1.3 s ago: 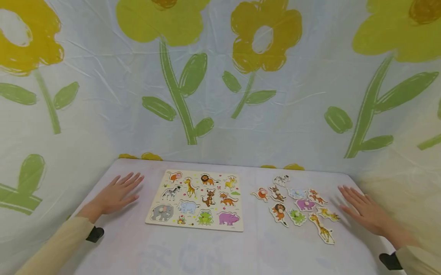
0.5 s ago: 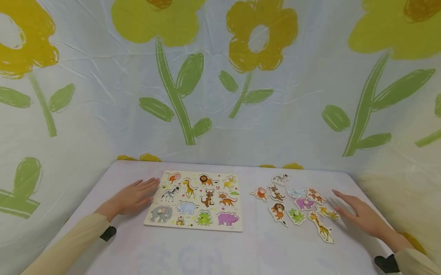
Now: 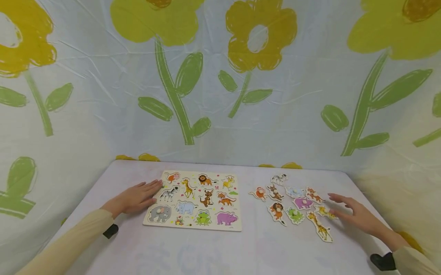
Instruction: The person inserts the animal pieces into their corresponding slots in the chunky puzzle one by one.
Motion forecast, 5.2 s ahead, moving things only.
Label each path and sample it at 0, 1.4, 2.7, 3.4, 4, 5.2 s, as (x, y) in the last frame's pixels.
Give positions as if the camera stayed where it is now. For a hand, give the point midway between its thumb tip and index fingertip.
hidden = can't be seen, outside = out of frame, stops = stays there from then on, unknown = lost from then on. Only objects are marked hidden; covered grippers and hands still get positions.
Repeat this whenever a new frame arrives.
yellow deer puzzle piece: (325, 212) (323, 210) (322, 209) (322, 206) (316, 202) (295, 194)
right hand: (337, 203) (331, 209) (332, 212) (332, 208) (326, 202) (304, 194)

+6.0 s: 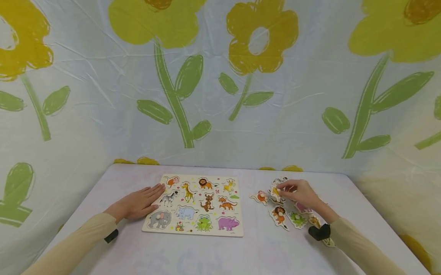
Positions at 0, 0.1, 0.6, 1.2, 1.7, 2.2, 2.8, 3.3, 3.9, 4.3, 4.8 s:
yellow deer puzzle piece: (276, 190) (275, 190) (269, 190) (259, 189) (250, 188) (244, 188) (235, 186) (231, 186) stops
right hand: (285, 191) (283, 191) (277, 190) (268, 188) (259, 187) (251, 187) (244, 185) (239, 185) (236, 185) stops

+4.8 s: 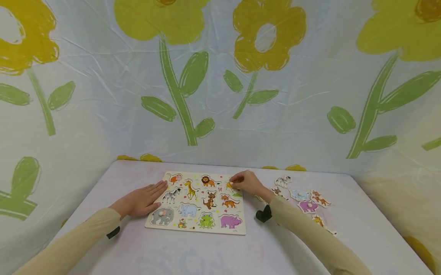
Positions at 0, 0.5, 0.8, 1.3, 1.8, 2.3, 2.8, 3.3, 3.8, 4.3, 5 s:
right hand: (238, 184) (238, 184) (239, 184) (240, 185) (241, 186) (249, 181) (268, 180) (280, 186) (286, 197) (289, 207) (289, 213)

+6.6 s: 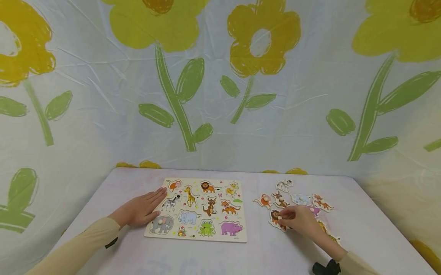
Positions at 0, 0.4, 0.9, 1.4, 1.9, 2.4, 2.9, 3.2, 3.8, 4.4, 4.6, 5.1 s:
lion puzzle piece: (278, 219) (277, 219) (276, 216) (266, 209) (253, 203) (247, 201) (239, 196) (235, 192) (227, 189) (222, 186) (220, 186) (214, 185)
right hand: (286, 220) (285, 220) (284, 217) (275, 210) (262, 203) (254, 200) (247, 195) (243, 192) (234, 189) (229, 186) (227, 186) (221, 185)

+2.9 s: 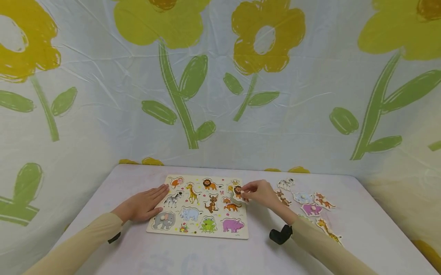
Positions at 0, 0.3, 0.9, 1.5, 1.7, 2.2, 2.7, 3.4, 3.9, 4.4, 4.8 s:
lion puzzle piece: (240, 193) (237, 190) (229, 187) (224, 184) (221, 183) (216, 183) (211, 182) stops
right hand: (249, 193) (245, 190) (236, 187) (231, 184) (229, 183) (223, 183) (219, 183) stops

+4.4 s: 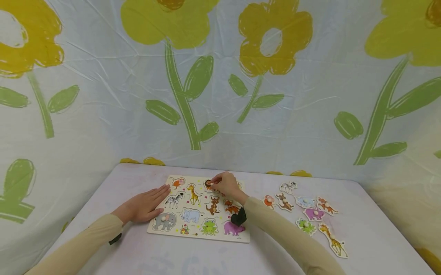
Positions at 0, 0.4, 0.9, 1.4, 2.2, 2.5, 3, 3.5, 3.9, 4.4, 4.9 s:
right hand: (218, 185) (218, 186) (219, 187) (220, 188) (234, 178) (241, 175) (256, 178) (269, 186) (275, 191) (276, 196) (276, 200)

